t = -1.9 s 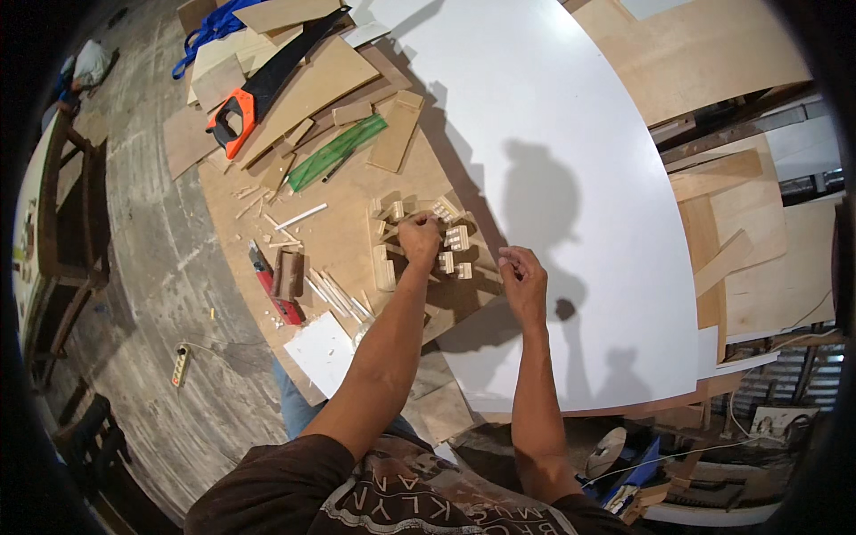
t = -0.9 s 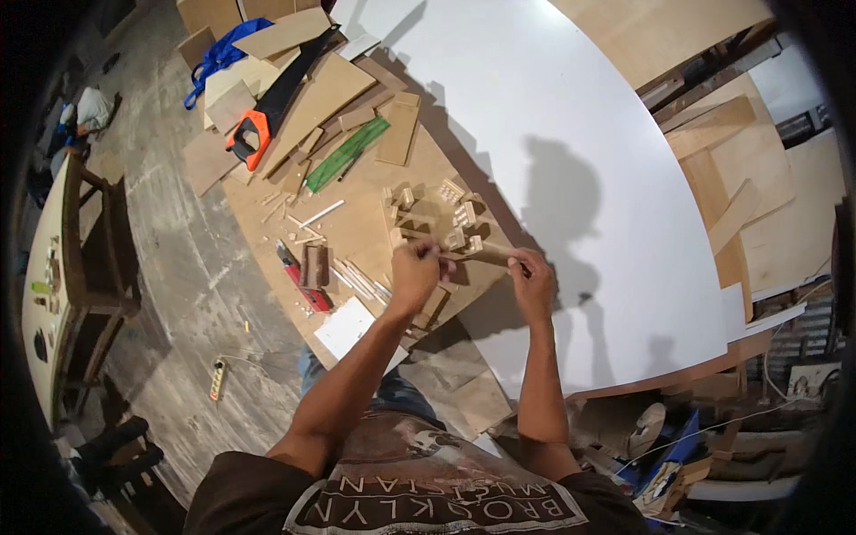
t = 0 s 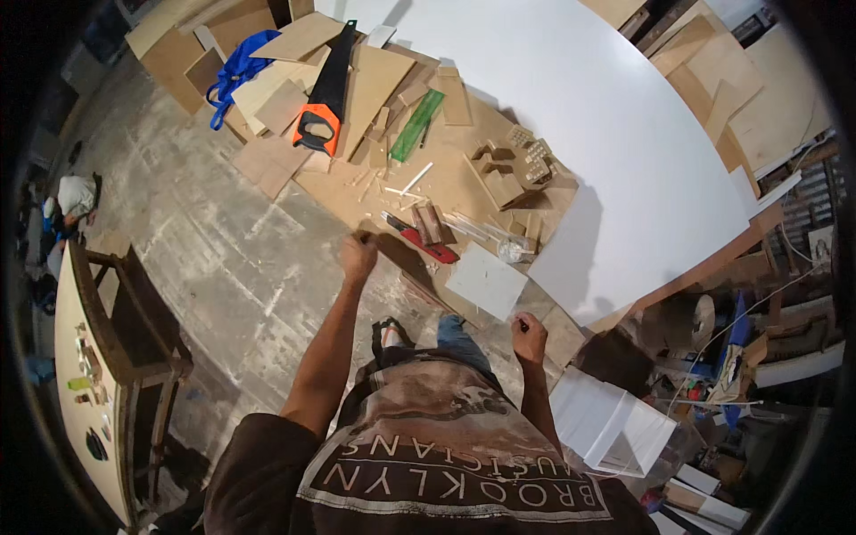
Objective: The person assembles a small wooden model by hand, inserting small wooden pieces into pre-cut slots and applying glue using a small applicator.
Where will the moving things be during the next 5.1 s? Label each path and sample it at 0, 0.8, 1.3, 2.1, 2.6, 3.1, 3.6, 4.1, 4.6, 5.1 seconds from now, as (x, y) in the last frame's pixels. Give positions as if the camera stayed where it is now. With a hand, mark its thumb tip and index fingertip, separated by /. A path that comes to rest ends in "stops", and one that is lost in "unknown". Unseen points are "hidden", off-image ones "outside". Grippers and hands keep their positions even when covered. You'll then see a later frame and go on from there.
thin pale wooden strip: hidden (405, 195) (445, 237) (531, 194) (516, 148) (503, 155) (505, 154) (509, 155) (510, 156) (521, 152)
left hand: (375, 236)/(371, 236) (400, 205)/(402, 201) (444, 245)/(443, 230) (527, 189)/(532, 192) (509, 150)/(512, 153) (497, 154)/(500, 157) (501, 152)/(499, 155) (507, 151)/(503, 158) (509, 153)/(507, 157) (514, 150)/(513, 155)
right hand: (517, 318)/(518, 314) (533, 331)/(535, 329) (467, 266)/(468, 255) (543, 210)/(543, 206) (610, 198)/(606, 195) (603, 200)/(600, 196) (598, 203)/(595, 199) (597, 200)/(593, 198) (583, 177)/(581, 174) (532, 163)/(528, 156)

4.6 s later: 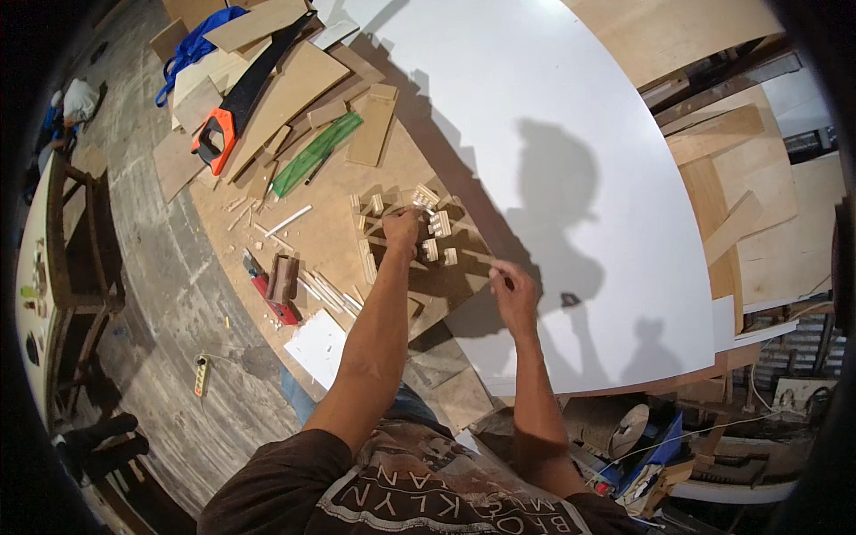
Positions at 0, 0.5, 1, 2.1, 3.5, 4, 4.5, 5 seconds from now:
red utility knife: (269, 290) (269, 290) (269, 290) (269, 290) (269, 290) (269, 290) (274, 265) (280, 289)
thin pale wooden strip: (420, 213) (434, 211) (427, 213) (429, 214) (242, 313) hidden hidden hidden
left hand: (418, 210)/(416, 212) (424, 207)/(423, 213) (420, 211)/(420, 211) (417, 208)/(419, 209) (235, 314)/(240, 320) (233, 293)/(234, 292) (253, 279)/(257, 273) (250, 279)/(256, 272)
right hand: (492, 271)/(492, 265) (454, 224)/(454, 214) (443, 224)/(445, 222) (444, 222)/(443, 219) (253, 315)/(250, 305) (276, 312)/(271, 295) (276, 283)/(285, 278) (274, 296)/(282, 302)

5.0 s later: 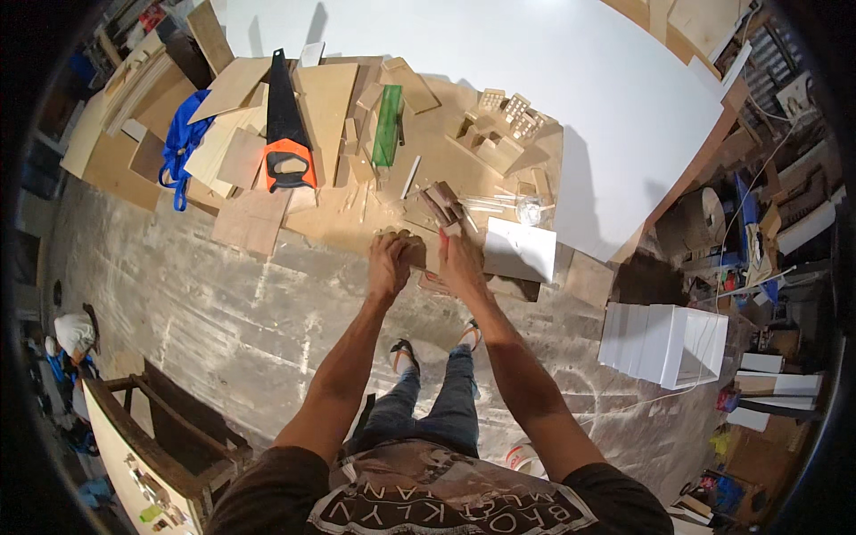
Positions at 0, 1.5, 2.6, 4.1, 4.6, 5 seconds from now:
red utility knife: (443, 235) (423, 263) (430, 262) (442, 205) (521, 196) (521, 196)
tiny pale wooden piece: hidden hidden hidden (412, 247) (501, 212) (512, 204)
left hand: (409, 250)/(411, 239) (409, 248)/(413, 240) (414, 245)/(418, 237) (425, 252)/(423, 240) (507, 221)/(496, 206) (516, 209)/(510, 200)
right hand: (444, 243)/(451, 246) (421, 278)/(429, 276) (424, 271)/(431, 270) (450, 222)/(449, 201) (559, 215)/(554, 206) (551, 217)/(548, 211)

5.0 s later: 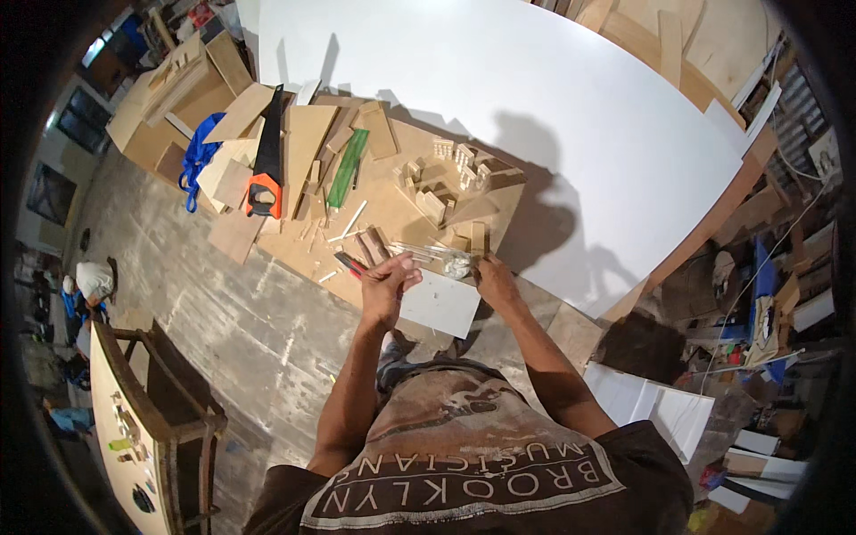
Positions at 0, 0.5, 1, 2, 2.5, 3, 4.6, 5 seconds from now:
tiny pale wooden piece: (408, 259) (402, 261) (398, 257) (368, 264) (356, 263) (337, 257) stops
thin glue applicator stick: (468, 263) (461, 255) (471, 242) (462, 259) (465, 255) (456, 171) (450, 166) (446, 165)
left hand: (409, 264)/(410, 255) (398, 258)/(400, 255) (394, 258)/(395, 254) (365, 263)/(367, 261) (351, 262)/(352, 260) (339, 255)/(340, 253) (328, 255)/(328, 252) (327, 253)/(327, 252)
right hand: (480, 272)/(479, 266) (470, 266)/(471, 261) (486, 251)/(487, 252) (468, 265)/(471, 264) (476, 253)/(477, 251) (458, 176)/(459, 179) (454, 169)/(456, 175) (450, 172)/(451, 178)

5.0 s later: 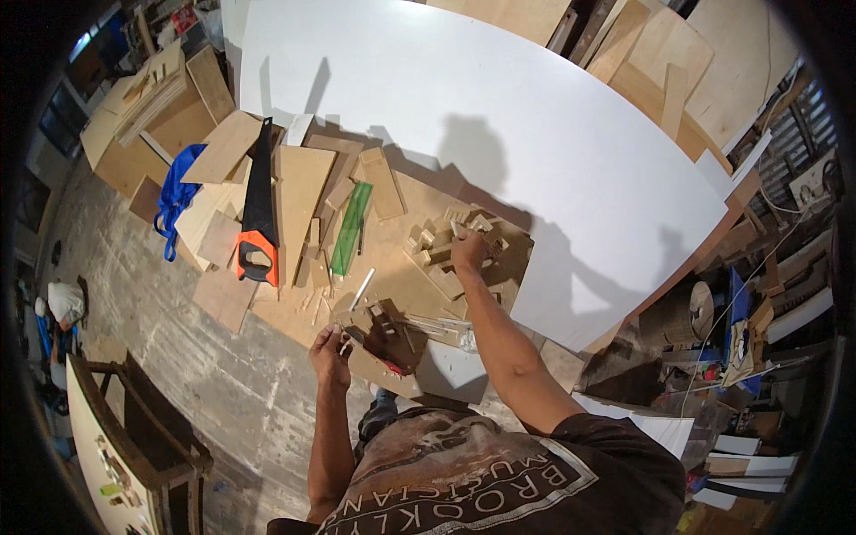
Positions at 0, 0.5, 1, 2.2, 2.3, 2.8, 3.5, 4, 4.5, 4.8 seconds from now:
tiny pale wooden piece: (341, 332) (341, 330) (348, 327) (451, 356) (456, 358) stops
thin glue applicator stick: (455, 229) (456, 227) (463, 231) (470, 352) (474, 354) (477, 355) (476, 353) (482, 353) stops
left hand: (336, 329)/(335, 327) (337, 328)/(336, 326) (344, 325)/(344, 323) (447, 361)/(449, 352) (450, 364)/(451, 355) (453, 365)/(452, 356) (453, 362)/(453, 354) (455, 359)/(454, 351) (460, 360)/(457, 355) (458, 360)/(456, 359)
right hand: (460, 237)/(460, 243) (463, 236)/(463, 240) (468, 240)/(468, 244) (494, 358)/(486, 350) (498, 358)/(490, 351) (504, 361)/(497, 353) (502, 357)/(497, 351) (507, 358)/(504, 354) (510, 361)/(509, 354) (507, 368)/(506, 362)

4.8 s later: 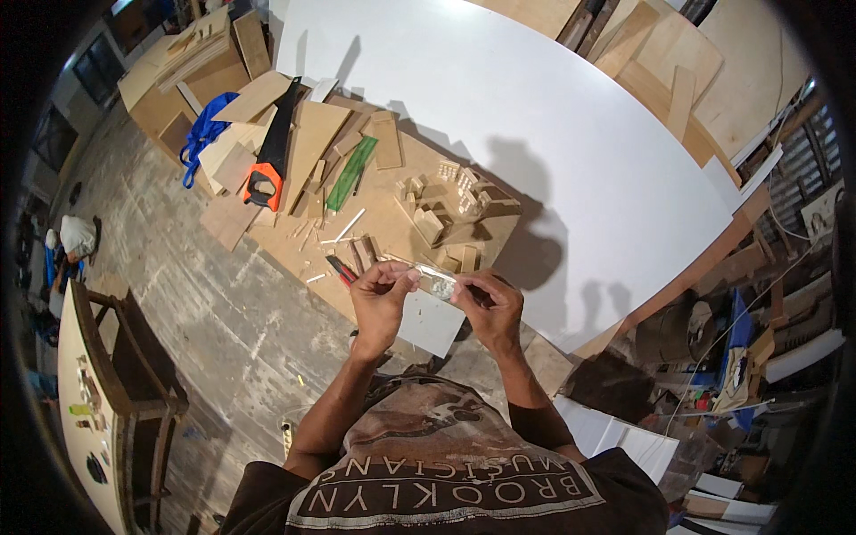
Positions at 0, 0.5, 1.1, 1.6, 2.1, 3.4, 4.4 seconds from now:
tiny pale wooden piece: (413, 270) (416, 269) (392, 230) (451, 182) (437, 190) stops
left hand: (413, 273)/(411, 271) (415, 270)/(412, 268) (391, 231)/(391, 225) (450, 181)/(448, 179) (438, 192)/(433, 191) (440, 188)/(436, 191) (446, 185)/(438, 183)
right hand: (459, 287)/(458, 280) (462, 289)/(462, 283) (466, 285)/(465, 279) (494, 222)/(496, 207) (461, 157)/(458, 150) (451, 170)/(447, 166) (453, 170)/(448, 166)

